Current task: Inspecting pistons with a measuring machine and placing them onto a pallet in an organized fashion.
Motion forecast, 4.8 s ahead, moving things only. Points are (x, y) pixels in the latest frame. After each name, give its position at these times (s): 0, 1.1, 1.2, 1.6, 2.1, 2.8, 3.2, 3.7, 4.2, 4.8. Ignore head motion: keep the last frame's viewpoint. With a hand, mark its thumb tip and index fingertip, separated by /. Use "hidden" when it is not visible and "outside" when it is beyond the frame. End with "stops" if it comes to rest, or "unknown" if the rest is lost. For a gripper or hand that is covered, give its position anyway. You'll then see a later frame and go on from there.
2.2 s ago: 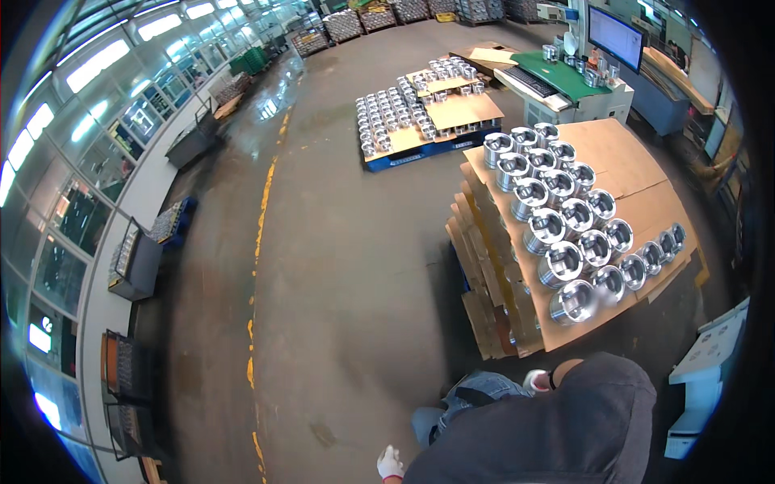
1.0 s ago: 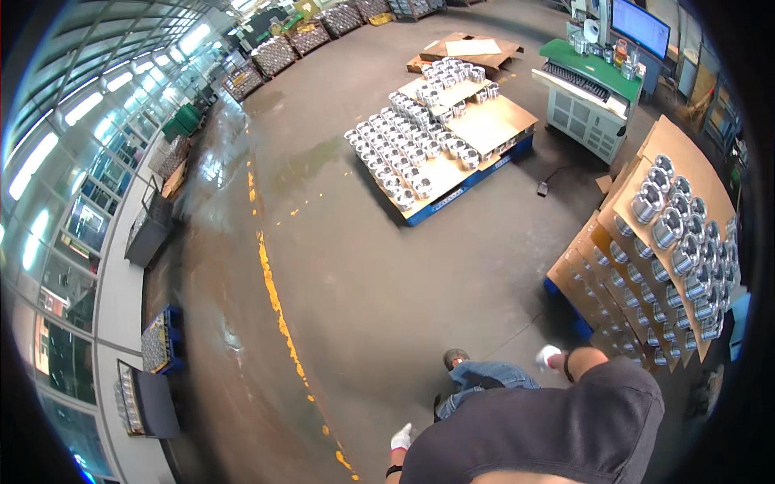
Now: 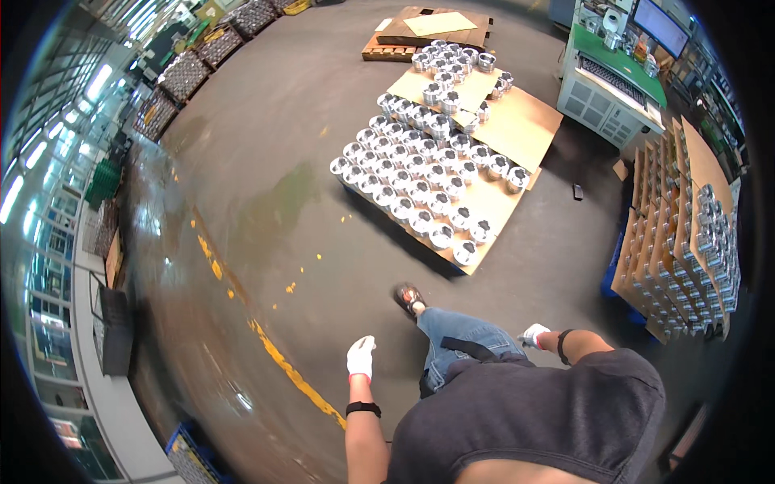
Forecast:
shiny metal piston: (440, 125) (440, 125) (440, 125) (440, 125) (440, 125) (441, 132) (432, 127) (360, 181) (342, 208) (313, 278)
shiny metal piston: (420, 117) (420, 117) (420, 117) (420, 117) (420, 117) (425, 129) (412, 126) (340, 168) (327, 193) (307, 254)
shiny metal piston: (403, 110) (403, 110) (403, 110) (403, 110) (403, 110) (403, 110) (403, 110) (405, 117) (367, 105) (306, 158)
shiny metal piston: (387, 104) (387, 104) (387, 104) (387, 104) (387, 104) (387, 104) (388, 107) (387, 111) (352, 99) (297, 147)
left hand: (372, 341)/(371, 340) (264, 186)/(267, 188) (272, 169)/(274, 173) (283, 132)/(285, 135) (328, 112)/(337, 114) (342, 108)/(343, 109) (394, 114)/(390, 111) (403, 119)/(396, 119) (363, 101)/(367, 101) (279, 151)/(279, 150)
right hand: (517, 339)/(522, 344) (360, 242)/(362, 256) (360, 243)/(360, 257) (370, 149)/(372, 159) (404, 127)/(408, 136) (433, 135)/(442, 140) (421, 135)/(431, 136) (341, 181)/(351, 188) (329, 203)/(344, 218) (314, 260)/(327, 273)

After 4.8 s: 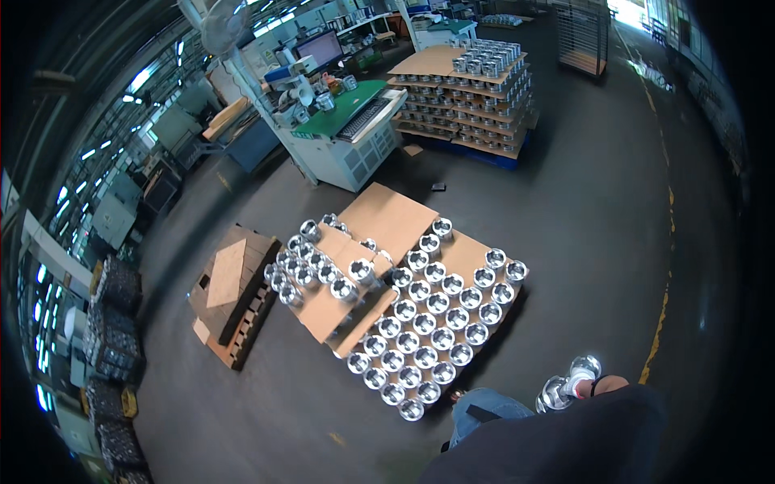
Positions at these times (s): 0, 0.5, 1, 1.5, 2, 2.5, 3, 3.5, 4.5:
shiny metal piston: (585, 370) (627, 364) (657, 337) (649, 235) (602, 173) (540, 125) (463, 88) (389, 66) (347, 66)
shiny metal piston: (556, 394) (612, 397) (634, 327) (642, 266) (603, 201) (547, 148) (475, 108) (400, 84) (359, 81)
shiny metal piston: (412, 437) outside (532, 439) hidden hidden hidden (402, 173) (351, 98) (336, 80)
shiny metal piston: (385, 453) outside hidden hidden hidden hidden (425, 187) (371, 109) (349, 88)
left hand: (394, 472)/(387, 474) outside (520, 448)/(505, 458) unknown
right hand: (558, 388)/(566, 372) (614, 388)/(617, 374) (646, 361)/(647, 350) (643, 265)/(645, 257) (605, 202)/(603, 197) (546, 147)/(543, 144) (470, 108)/(466, 106) (399, 85)/(397, 84) (361, 83)/(354, 80)

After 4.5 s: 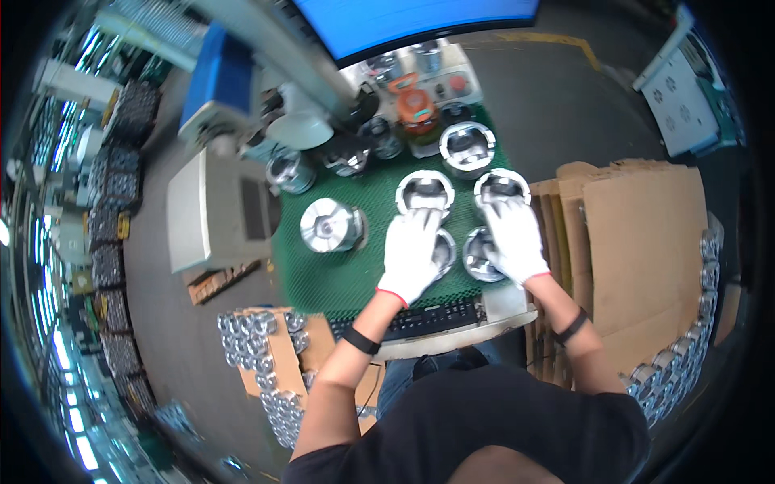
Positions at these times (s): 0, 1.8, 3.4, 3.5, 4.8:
shiny metal piston: (501, 195) (465, 217) stops
shiny metal piston: (484, 254) (443, 323) (326, 230) (327, 229) (320, 235)
shiny metal piston: (425, 196) hidden (408, 213) stops
shiny metal piston: (332, 226) (332, 226) (309, 382) (309, 381) (305, 375)
left hand: (434, 252)/(437, 218) (327, 255)/(336, 242) (314, 383)/(297, 363) (313, 383)/(298, 363) (308, 370)/(318, 357)
right hand: (491, 243)/(489, 207) (460, 318)/(451, 309) (325, 240)/(317, 210) (325, 239)/(318, 208) (317, 358)/(313, 360)

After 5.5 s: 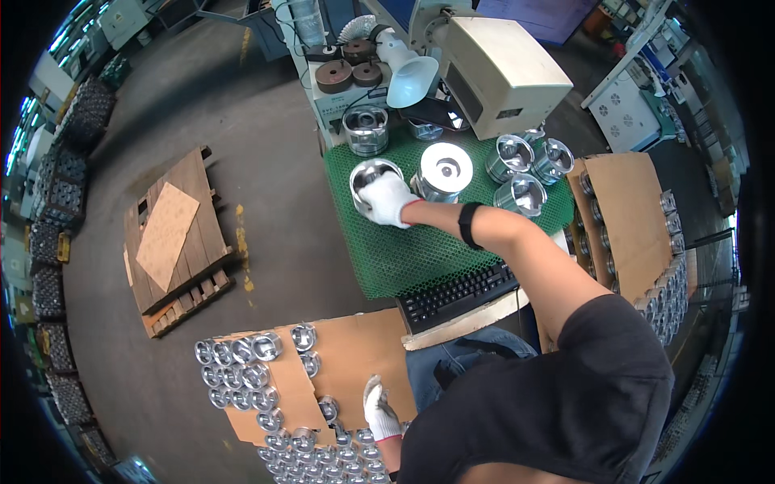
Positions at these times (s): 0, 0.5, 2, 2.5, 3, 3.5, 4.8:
shiny metal piston: (443, 172) (443, 172) (443, 172) (439, 176) (448, 286) (377, 378) (471, 341)
shiny metal piston: (521, 196) (521, 196) (435, 313) (554, 296) (462, 193) (439, 172) (446, 175)
shiny metal piston: (377, 185) (376, 166) stops
left hand: (377, 387)/(374, 379) (389, 332)/(389, 325) (403, 323)/(412, 303) (432, 186)/(411, 180) (446, 300)/(413, 270) (375, 386)/(343, 375) (432, 358)/(430, 343)
right hand: (368, 210)/(370, 203) (406, 272)/(401, 255) (462, 280)/(431, 279) (566, 285)/(558, 284) (475, 180)/(473, 175) (443, 162)/(443, 153) (463, 338)/(459, 332)

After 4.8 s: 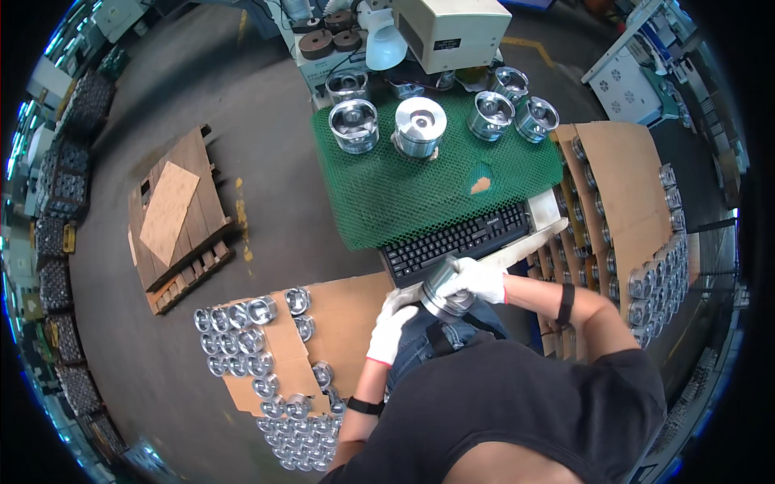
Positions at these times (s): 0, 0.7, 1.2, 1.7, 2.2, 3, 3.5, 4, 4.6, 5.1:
shiny metal piston: (447, 290) (360, 167) stops
shiny metal piston: (490, 115) (490, 115) (490, 115) (490, 145) (362, 308) (543, 242) (480, 162) (416, 130) stops
shiny metal piston: (419, 127) (419, 127) (419, 127) (419, 127) (419, 127) (419, 127) (436, 183) (366, 330) (366, 328) (418, 277)
left hand: (411, 311)/(410, 297) (361, 327)/(360, 320) (396, 263)/(395, 254) (371, 300)/(367, 290) (329, 304)/(338, 277) (410, 164)/(402, 167) (440, 200)/(401, 171) (369, 337)/(336, 330) (362, 336)/(350, 324) (396, 297)/(399, 277)
right hand: (439, 288)/(436, 283) (360, 186)/(355, 179) (483, 187)/(484, 180) (489, 158)/(486, 148) (384, 300)/(359, 283) (550, 237)/(544, 239) (490, 151)/(485, 148) (416, 122)/(417, 123) (398, 140)/(401, 105) (442, 231)/(418, 246)

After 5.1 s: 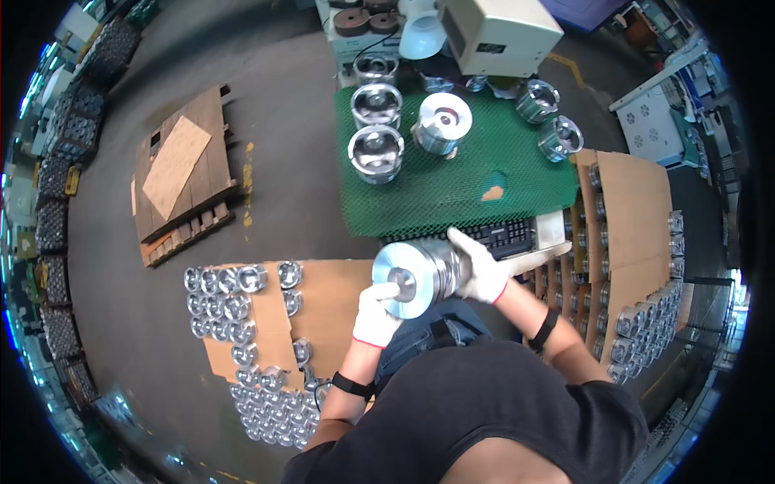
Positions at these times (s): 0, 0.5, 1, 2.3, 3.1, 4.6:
shiny metal piston: (377, 154) (377, 154) (377, 154) (486, 266) (515, 436) (671, 267)
shiny metal piston: (418, 276) (453, 278) (387, 206) (496, 315) hidden (657, 273)
shiny metal piston: (377, 106) (377, 106) (377, 106) (377, 106) (377, 302) (581, 283)
left hand: (391, 291)/(398, 271) (395, 297)/(401, 291) (370, 229)/(396, 227) (371, 171)/(355, 148) (386, 285)/(374, 282) (580, 282)/(567, 274)
right hand: (449, 233)/(423, 243) (445, 288)/(439, 279) (389, 228)/(385, 223) (490, 300)/(474, 278) (496, 433)/(513, 425) (658, 269)/(662, 261)

